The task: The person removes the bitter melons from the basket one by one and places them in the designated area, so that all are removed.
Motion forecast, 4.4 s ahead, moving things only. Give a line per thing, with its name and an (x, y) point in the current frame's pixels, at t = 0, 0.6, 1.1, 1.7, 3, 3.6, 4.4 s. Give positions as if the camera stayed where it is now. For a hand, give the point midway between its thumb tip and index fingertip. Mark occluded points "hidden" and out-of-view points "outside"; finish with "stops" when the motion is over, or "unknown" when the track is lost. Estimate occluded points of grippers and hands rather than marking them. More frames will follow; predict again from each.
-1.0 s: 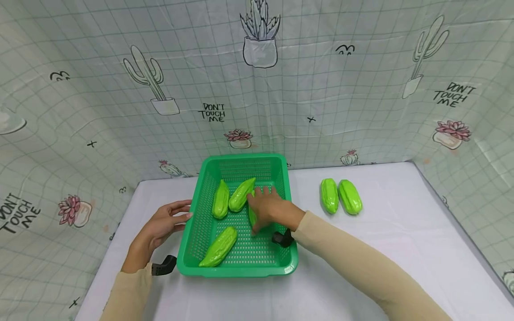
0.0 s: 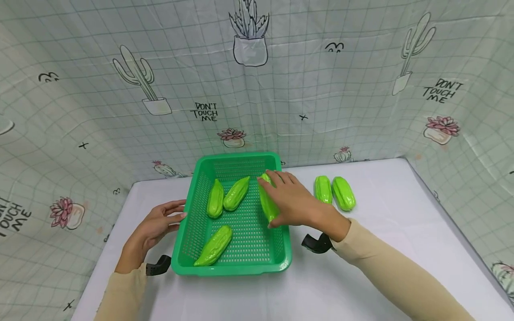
green bitter melon: (269, 198) (293, 193) (319, 193) (344, 191) (370, 190) (372, 192) (364, 193)
right hand: (265, 202) (289, 197) (315, 196) (342, 195) (365, 193) (368, 193) (360, 196)

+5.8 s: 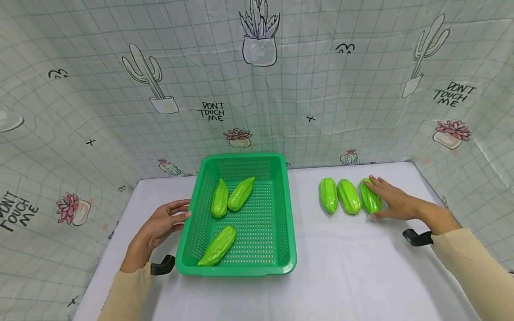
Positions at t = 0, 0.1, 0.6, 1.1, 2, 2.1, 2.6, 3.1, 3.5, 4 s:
right hand: (366, 198) (366, 198) (367, 198) (357, 195) (321, 204) (316, 206) (294, 213) (272, 220) (261, 222) (248, 227)

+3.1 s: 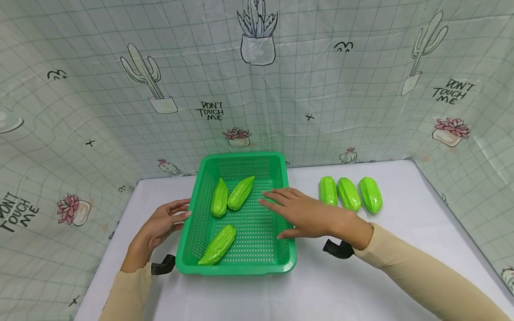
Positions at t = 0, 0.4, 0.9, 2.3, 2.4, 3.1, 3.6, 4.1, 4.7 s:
right hand: (271, 219) (260, 221) (248, 226) (233, 241) (233, 242) (231, 239) stops

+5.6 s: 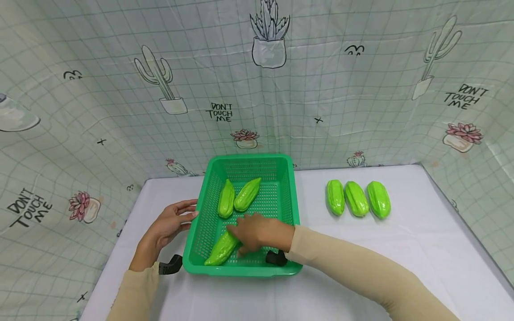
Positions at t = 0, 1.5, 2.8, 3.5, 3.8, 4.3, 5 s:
green bitter melon: (224, 247) (224, 242) (227, 241) (228, 241) (228, 241) (234, 235) (259, 224)
right hand: (234, 241) (229, 248) (230, 248) (228, 247) (229, 248) (234, 240) (257, 231)

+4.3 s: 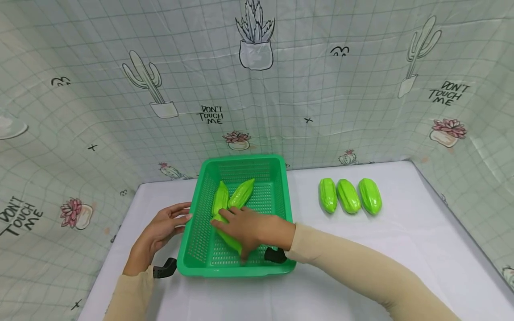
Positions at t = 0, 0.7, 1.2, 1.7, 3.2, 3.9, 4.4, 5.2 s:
green bitter melon: (228, 235) (254, 224) (275, 215) (293, 208) (337, 221) (334, 233) stops
right hand: (228, 241) (250, 231) (270, 222) (293, 214) (338, 229) (337, 239) stops

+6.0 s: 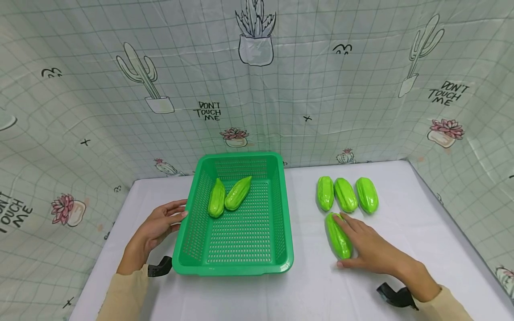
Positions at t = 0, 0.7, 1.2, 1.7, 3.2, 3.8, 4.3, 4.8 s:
right hand: (334, 237) (326, 212) (304, 195) (281, 191) (242, 191) (235, 192) (238, 194) (241, 194)

